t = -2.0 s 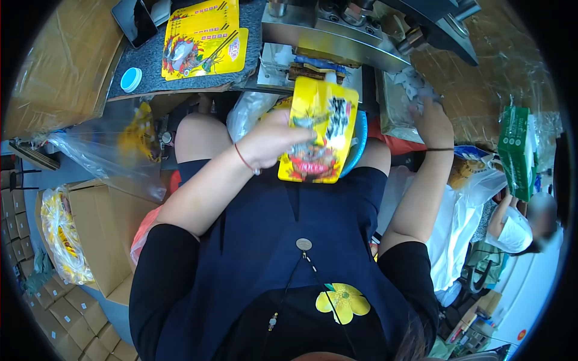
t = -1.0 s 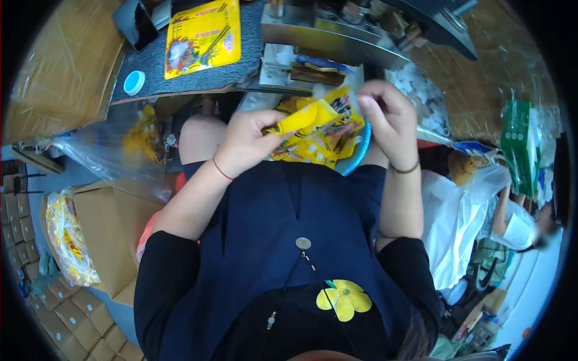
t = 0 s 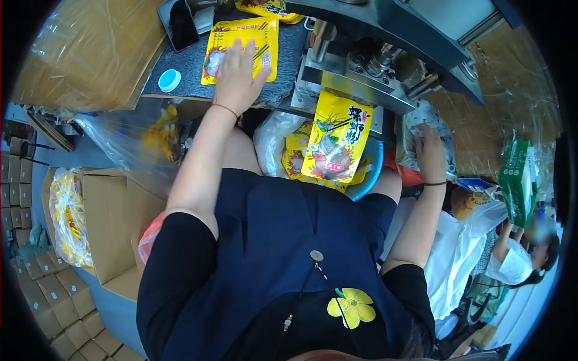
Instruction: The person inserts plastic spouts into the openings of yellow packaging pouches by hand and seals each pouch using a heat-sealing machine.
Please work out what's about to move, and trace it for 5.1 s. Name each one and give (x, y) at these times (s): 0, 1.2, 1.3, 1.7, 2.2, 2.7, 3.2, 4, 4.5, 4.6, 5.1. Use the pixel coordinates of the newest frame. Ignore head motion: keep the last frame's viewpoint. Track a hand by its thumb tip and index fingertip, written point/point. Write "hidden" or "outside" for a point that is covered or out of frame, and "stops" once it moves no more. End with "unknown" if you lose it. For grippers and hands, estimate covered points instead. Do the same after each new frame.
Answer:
yellow printed pouch: (240, 58) (337, 136) (336, 138) (337, 138) hidden hidden hidden hidden hidden hidden hidden
yellow printed pouch: hidden (244, 61) (244, 61) (258, 99) (340, 170) (339, 137) (337, 137) hidden hidden hidden hidden
yellow printed pouch: hidden hidden hidden (245, 63) (245, 63) (245, 63) (256, 93) (352, 170) (337, 136) stops
yellow printed pouch: hidden hidden hidden hidden hidden hidden (242, 58) (242, 58) (242, 58) (242, 58) (303, 116)
white plastic spout: hidden hidden hidden (424, 133) (369, 130) hidden hidden hidden hidden hidden hidden
white plastic spout: hidden hidden hidden hidden hidden hidden (431, 130) (376, 131) hidden hidden hidden
white plastic spout: hidden hidden hidden hidden hidden hidden hidden hidden hidden (414, 129) (362, 138)
left hand: (267, 66)/(251, 41) (337, 133)/(345, 126) (328, 119)/(329, 110) (258, 114)/(256, 95) (335, 163)/(341, 163) (337, 137)/(346, 129) (253, 106)/(259, 94) (345, 173)/(353, 168) (329, 125)/(330, 114) (291, 83)/(281, 64) (288, 124)/(289, 120)
right hand: (418, 139)/(420, 127) (410, 134)/(412, 127) (411, 135)/(416, 126) (419, 133)/(419, 128) (368, 127)/(367, 121) (409, 130)/(414, 121) (428, 134)/(431, 124) (400, 123)/(399, 116) (411, 135)/(415, 125) (412, 132)/(417, 124) (367, 138)/(365, 131)

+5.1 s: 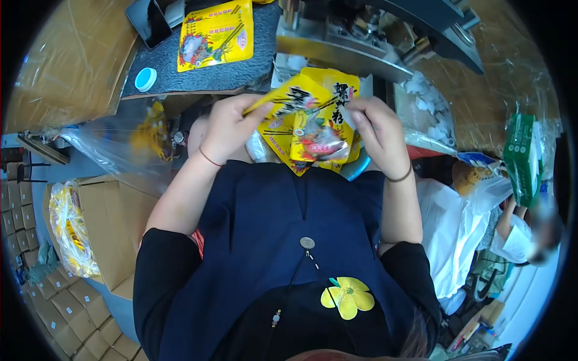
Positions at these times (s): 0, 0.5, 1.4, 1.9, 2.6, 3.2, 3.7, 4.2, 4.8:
yellow printed pouch: (285, 97) (336, 142) (326, 117) hidden hidden hidden hidden hidden hidden
yellow printed pouch: (215, 42) (215, 42) (214, 44) (316, 120) (326, 117) (326, 118) hidden hidden hidden
yellow printed pouch: hidden hidden hidden (215, 42) (215, 42) (240, 79) (336, 152) (324, 115) (324, 117)
yellow printed pouch: hidden hidden hidden hidden hidden (217, 44) (217, 44) (217, 44) (252, 78)
white plastic spout: (349, 116) (360, 106) hidden hidden hidden hidden hidden hidden hidden
white plastic spout: hidden hidden (416, 105) (350, 100) hidden hidden hidden hidden hidden
white plastic spout: hidden hidden hidden hidden hidden (427, 100) (365, 113) hidden hidden
left hand: (268, 107)/(269, 103) (332, 148)/(332, 148) (244, 53)/(226, 30) (296, 134)/(295, 127) (327, 112)/(336, 105) (237, 92)/(239, 84) (330, 145)/(338, 146) (322, 113)/(331, 104) (239, 95)/(239, 88)
right hand: (354, 115)/(352, 108) (365, 110)/(367, 101) (414, 107)/(420, 99) (355, 103)/(355, 95) (415, 106)/(416, 95) (428, 104)/(433, 98) (368, 112)/(364, 106) (414, 115)/(416, 104) (384, 113)/(390, 100)

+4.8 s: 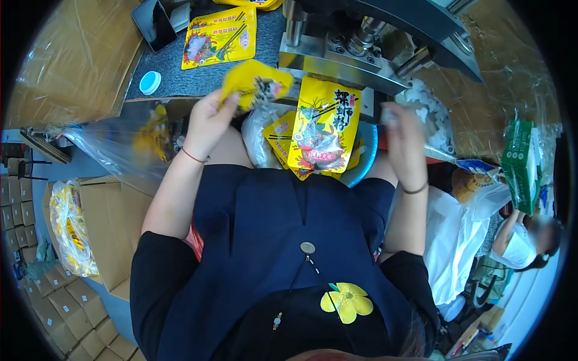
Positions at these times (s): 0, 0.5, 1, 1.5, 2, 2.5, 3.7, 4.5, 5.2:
yellow printed pouch: (255, 85) (340, 165) (326, 125) (326, 125) hidden hidden hidden hidden hidden
yellow printed pouch: (219, 43) (219, 43) (219, 43) (249, 87) (339, 167) (347, 161) (324, 124) hidden hidden
yellow printed pouch: hidden hidden hidden (223, 37) (223, 37) (223, 37) (234, 91) (330, 135) (328, 126)
yellow printed pouch: hidden hidden hidden hidden hidden hidden (219, 31) (219, 31) (220, 42)
white plastic spout: (388, 116) (367, 129) hidden hidden hidden hidden hidden hidden hidden
white plastic spout: hidden hidden hidden (423, 122) (370, 128) (368, 127) hidden hidden hidden
white plastic spout: hidden hidden hidden hidden hidden hidden (430, 112) (342, 85) hidden
left hand: (242, 101)/(242, 94) (333, 168)/(342, 162) (301, 103)/(300, 91) (241, 101)/(241, 97) (333, 165)/(338, 164) (342, 167)/(342, 166) (243, 102)/(246, 87) (329, 142)/(338, 132) (233, 37)/(220, 23)
right hand: (384, 121)/(389, 108) (367, 131)/(362, 126) (416, 112)/(418, 103) (417, 120)/(421, 123) (375, 127)/(376, 131) (379, 124)/(378, 130) (429, 111)/(431, 110) (414, 108)/(414, 97) (408, 112)/(413, 103)

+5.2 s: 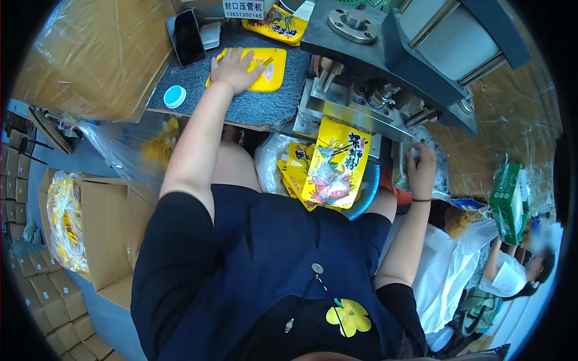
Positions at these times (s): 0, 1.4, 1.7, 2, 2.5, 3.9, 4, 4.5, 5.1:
yellow printed pouch: (247, 70) (340, 161) (340, 163) (340, 163) hidden hidden hidden hidden hidden
yellow printed pouch: hidden (253, 95) (253, 95) (285, 133) (348, 195) (339, 164) (339, 164) (339, 164) hidden
yellow printed pouch: hidden hidden hidden (256, 110) (256, 110) (261, 123) (277, 123) (347, 197) (339, 166)
white plastic spout: hidden hidden (415, 147) (414, 157) (373, 163) hidden hidden hidden hidden
white plastic spout: hidden hidden hidden hidden hidden (395, 184) (388, 174) (374, 164) hidden
left hand: (260, 67)/(249, 51) (341, 162)/(348, 155) (281, 101)/(260, 73) (272, 147)/(274, 135) (346, 190)/(349, 188) (262, 131)/(262, 118) (257, 132)/(259, 124) (341, 196)/(347, 194) (315, 134)/(309, 124)
right hand: (410, 156)/(415, 147) (411, 150)/(412, 142) (413, 150)/(416, 146) (404, 159)/(415, 152) (374, 164)/(374, 162) (396, 177)/(394, 177) (390, 172)/(390, 169) (372, 164)/(371, 161) (406, 148)/(408, 138)

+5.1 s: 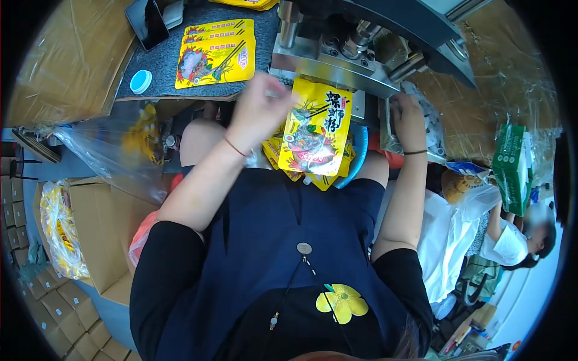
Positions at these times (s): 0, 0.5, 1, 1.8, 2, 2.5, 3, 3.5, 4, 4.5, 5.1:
yellow printed pouch: (315, 127) (315, 127) (327, 145) hidden hidden hidden hidden hidden hidden hidden hidden
yellow printed pouch: (215, 61) (268, 106) (224, 83) (310, 131) (325, 160) (318, 124) (318, 127) hidden hidden hidden hidden
yellow printed pouch: hidden hidden hidden (222, 78) (222, 78) (222, 78) (227, 93) (327, 149) (337, 174) (316, 126) (317, 129)
yellow printed pouch: hidden hidden hidden hidden hidden hidden (217, 61) (217, 61) (217, 61) (217, 61) (270, 113)
white plastic spout: hidden (353, 119) (326, 144) (358, 125) (356, 124) hidden hidden hidden hidden hidden hidden
white plastic spout: hidden hidden hidden hidden hidden hidden hidden (354, 125) (368, 135) hidden hidden
left hand: (286, 96)/(279, 87) (260, 117)/(259, 107) (218, 91)/(223, 83) (297, 145)/(296, 142) (319, 158)/(324, 161) (316, 130)/(327, 118) (227, 101)/(227, 86) (319, 158)/(313, 156) (332, 176)/(340, 171) (316, 129)/(326, 118) (261, 127)/(261, 120)
right hand: (394, 107)/(395, 96) (361, 117)/(358, 115) (331, 147)/(325, 129) (355, 126)/(355, 122) (358, 123)/(358, 120) (399, 106)/(401, 96) (408, 108)/(406, 99) (365, 125)/(363, 119) (371, 134)/(365, 130) (406, 123)/(409, 115) (362, 131)/(358, 124)

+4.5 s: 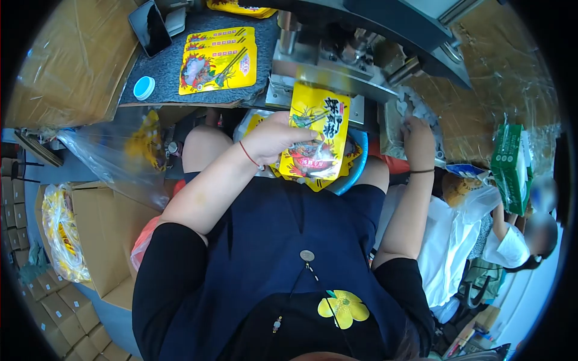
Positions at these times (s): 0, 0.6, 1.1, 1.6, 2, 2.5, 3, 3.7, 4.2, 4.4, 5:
yellow printed pouch: (218, 69) (271, 119) (332, 176) (327, 167) (316, 134) (315, 133) (329, 162) (313, 170) stops
yellow printed pouch: hidden (218, 70) (218, 70) (218, 70) (218, 70) (218, 70) (218, 70) (219, 76) (222, 72) (231, 75) (277, 185)
white plastic spout: hidden (352, 134) (367, 128) (347, 125) hidden hidden hidden hidden hidden hidden hidden
left hand: (316, 135)/(325, 124) (261, 133)/(262, 126) (324, 172)/(325, 169) (322, 171)/(330, 164) (314, 124)/(320, 120) (311, 129)/(321, 123) (309, 179)/(314, 162) (222, 108)/(225, 95) (219, 99)/(223, 91) (214, 98)/(215, 88) (278, 197)/(287, 190)
right hand: (405, 127)/(408, 119) (360, 136)/(357, 129) (369, 122)/(369, 120) (391, 116)/(392, 108) (362, 193)/(363, 181) unknown

